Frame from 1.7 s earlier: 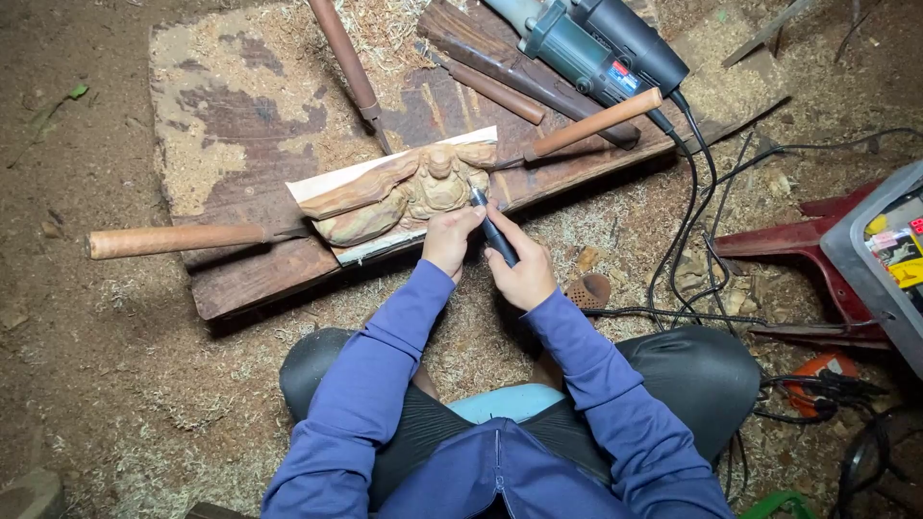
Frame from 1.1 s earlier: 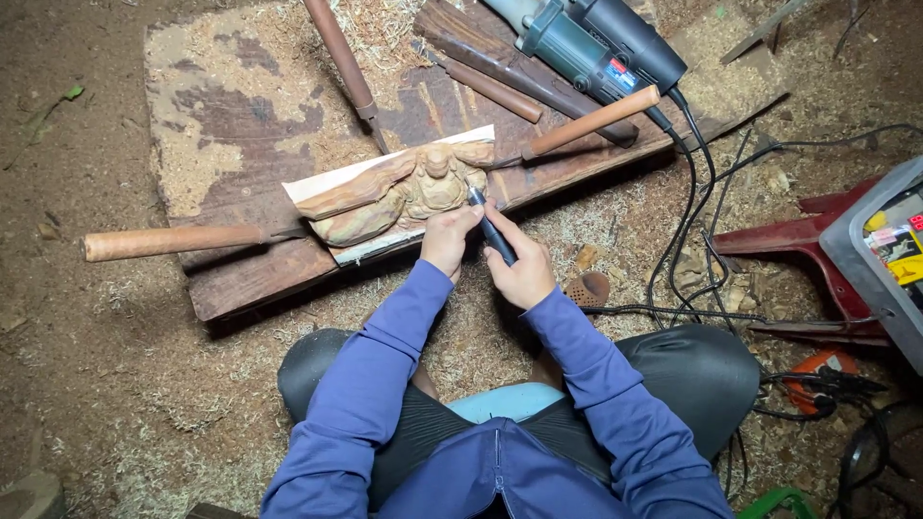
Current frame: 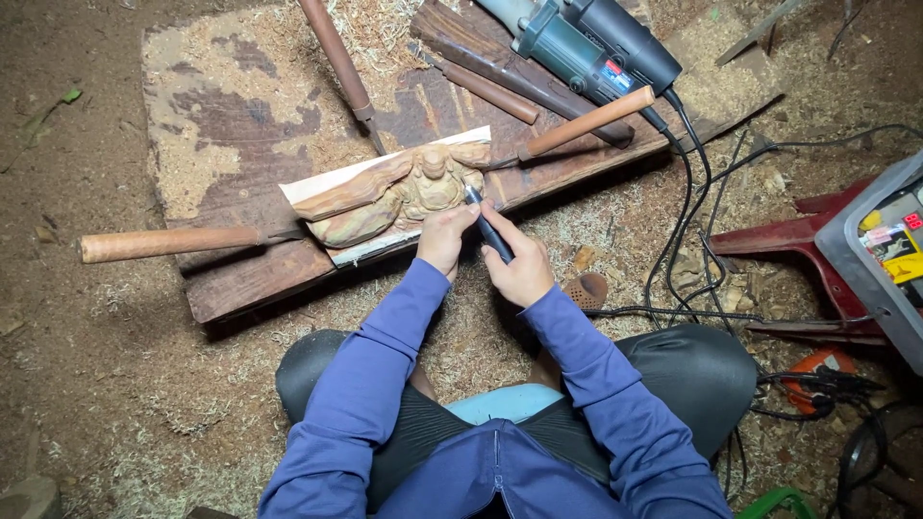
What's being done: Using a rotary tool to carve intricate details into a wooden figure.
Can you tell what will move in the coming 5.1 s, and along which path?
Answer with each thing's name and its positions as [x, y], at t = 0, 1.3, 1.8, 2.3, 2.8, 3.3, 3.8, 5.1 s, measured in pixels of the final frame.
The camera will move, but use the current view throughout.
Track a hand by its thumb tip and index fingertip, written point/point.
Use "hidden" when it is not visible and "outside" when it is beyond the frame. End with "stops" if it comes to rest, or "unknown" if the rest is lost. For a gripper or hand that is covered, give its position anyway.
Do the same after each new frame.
black pen-style rotary tool: [490, 231] [490, 227] [490, 231] [488, 229] [485, 264] [479, 269] [461, 252] [431, 227]
left hand: [481, 203]/[485, 202] [492, 206]/[493, 209] [492, 214]/[496, 218] [489, 212]/[494, 216] [491, 251]/[499, 253] [487, 247]/[493, 250] [466, 228]/[469, 234] [432, 204]/[440, 211]
right hand: [483, 249]/[478, 203] [487, 248]/[482, 207] [479, 252]/[480, 211] [477, 247]/[476, 205] [475, 284]/[489, 242] [469, 290]/[487, 246] [446, 278]/[454, 228] [426, 250]/[431, 199]

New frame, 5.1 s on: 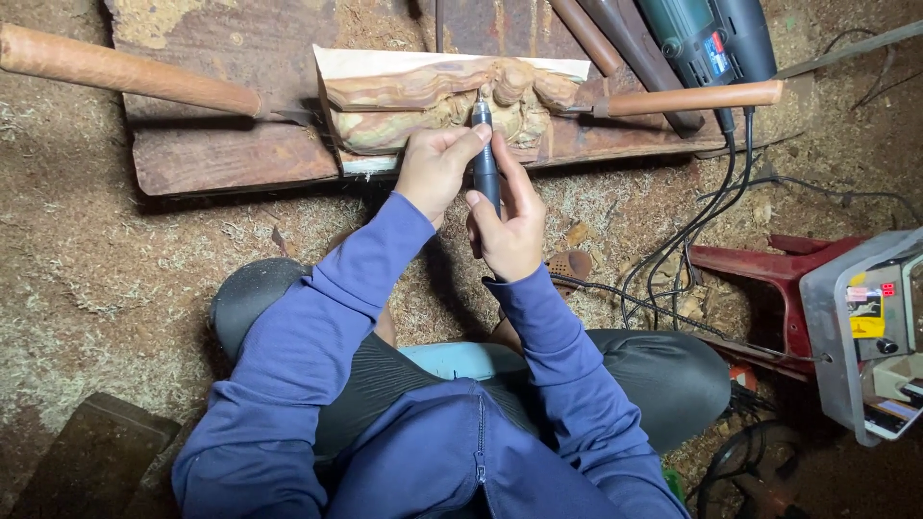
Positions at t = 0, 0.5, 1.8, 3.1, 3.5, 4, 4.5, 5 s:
black pen-style rotary tool: [485, 163] [486, 172] [487, 177] [480, 185] [480, 183] [491, 193] [487, 175] [482, 168]
left hand: [488, 136]/[493, 146] [489, 140]/[493, 152] [485, 149]/[488, 167] [474, 158]/[480, 164] [479, 156]/[482, 163] [489, 171]/[492, 181] [488, 149]/[493, 160] [482, 140]/[489, 146]
right hand: [478, 191]/[506, 132] [482, 197]/[509, 140] [481, 205]/[504, 151] [472, 210]/[489, 159] [472, 206]/[490, 156] [481, 218]/[502, 171] [476, 201]/[491, 150] [473, 195]/[482, 141]

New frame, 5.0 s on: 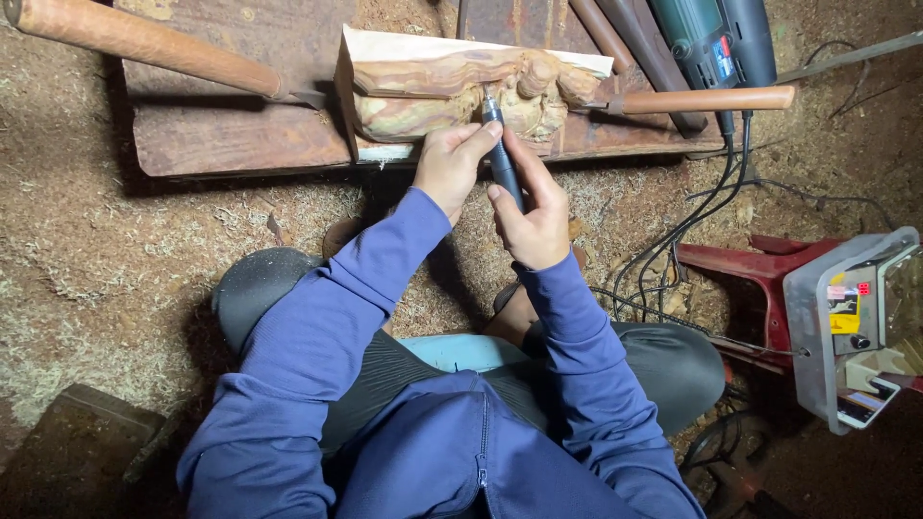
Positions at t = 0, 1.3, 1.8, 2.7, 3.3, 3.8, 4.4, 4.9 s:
right hand: [495, 185]/[509, 130] [498, 190]/[516, 138] [496, 179]/[513, 125] [500, 179]/[519, 125] [501, 185]/[516, 130] [501, 178]/[521, 123] [492, 189]/[520, 129] [482, 176]/[519, 114]

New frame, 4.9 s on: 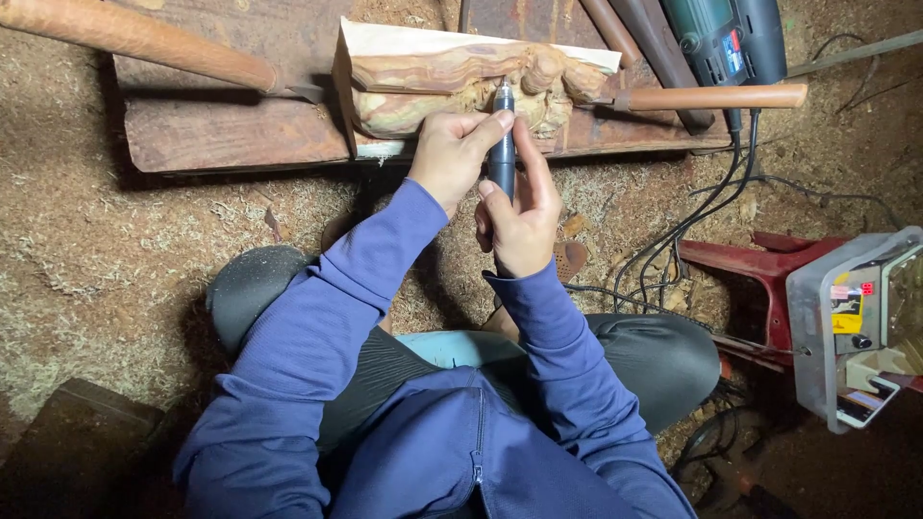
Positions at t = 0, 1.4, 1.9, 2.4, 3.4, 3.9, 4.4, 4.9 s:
left hand: [507, 122]/[510, 135] [503, 123]/[505, 134] [505, 129]/[506, 136] [511, 127]/[513, 132] [511, 131]/[513, 135] [512, 126]/[513, 128] [504, 136]/[506, 139] [502, 141]/[507, 152]
right hand: [486, 178]/[525, 114] [489, 187]/[516, 125] [493, 190]/[517, 127] [499, 189]/[524, 126] [501, 190]/[525, 128] [504, 187]/[529, 126] [504, 194]/[524, 132] [504, 194]/[526, 136]

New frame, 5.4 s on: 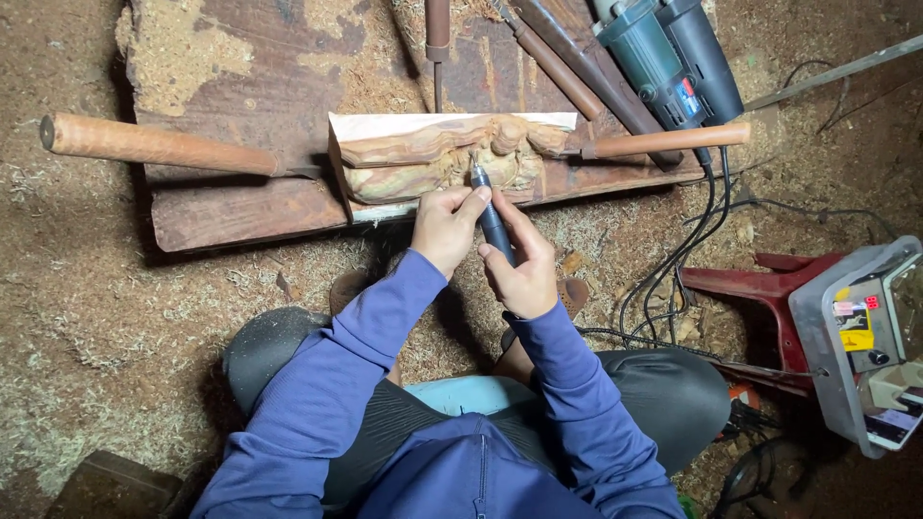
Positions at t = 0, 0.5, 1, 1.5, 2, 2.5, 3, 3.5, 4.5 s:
left hand: [483, 197]/[488, 207] [481, 195]/[487, 204] [483, 191]/[486, 195] [483, 187]/[486, 190] [480, 187]/[485, 189] [488, 182]/[491, 186] [487, 185]/[490, 187] [487, 197]/[490, 204] [483, 197]/[489, 206]

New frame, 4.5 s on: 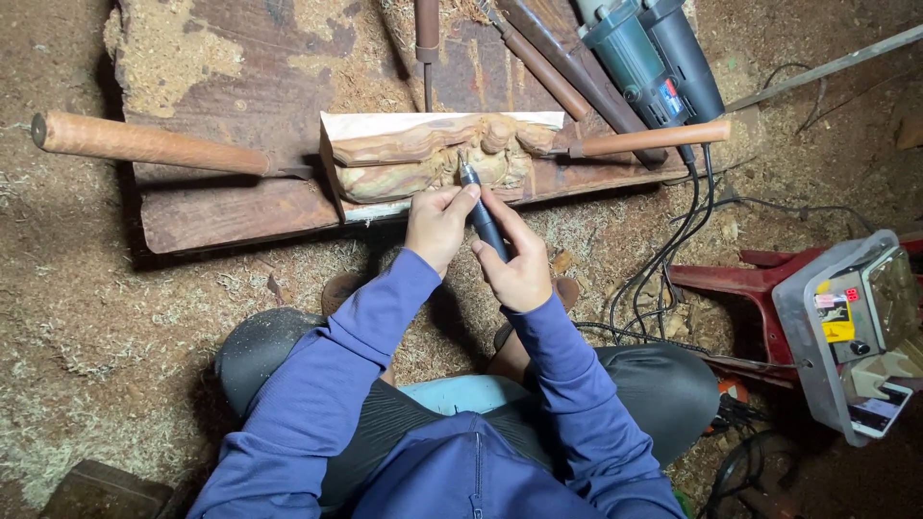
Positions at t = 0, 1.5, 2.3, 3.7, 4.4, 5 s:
black pen-style rotary tool: [480, 215] [503, 241] [505, 198] [508, 199] [514, 200] [515, 203]
left hand: [474, 195]/[480, 204] [499, 216]/[505, 227] [495, 180]/[502, 181] [497, 180]/[506, 180] [507, 178]/[515, 181] [506, 181]/[515, 184]
right hand: [477, 241]/[486, 189] [495, 262]/[514, 213] [512, 228]/[496, 178] [513, 225]/[497, 178] [519, 226]/[503, 182] [524, 228]/[506, 184]

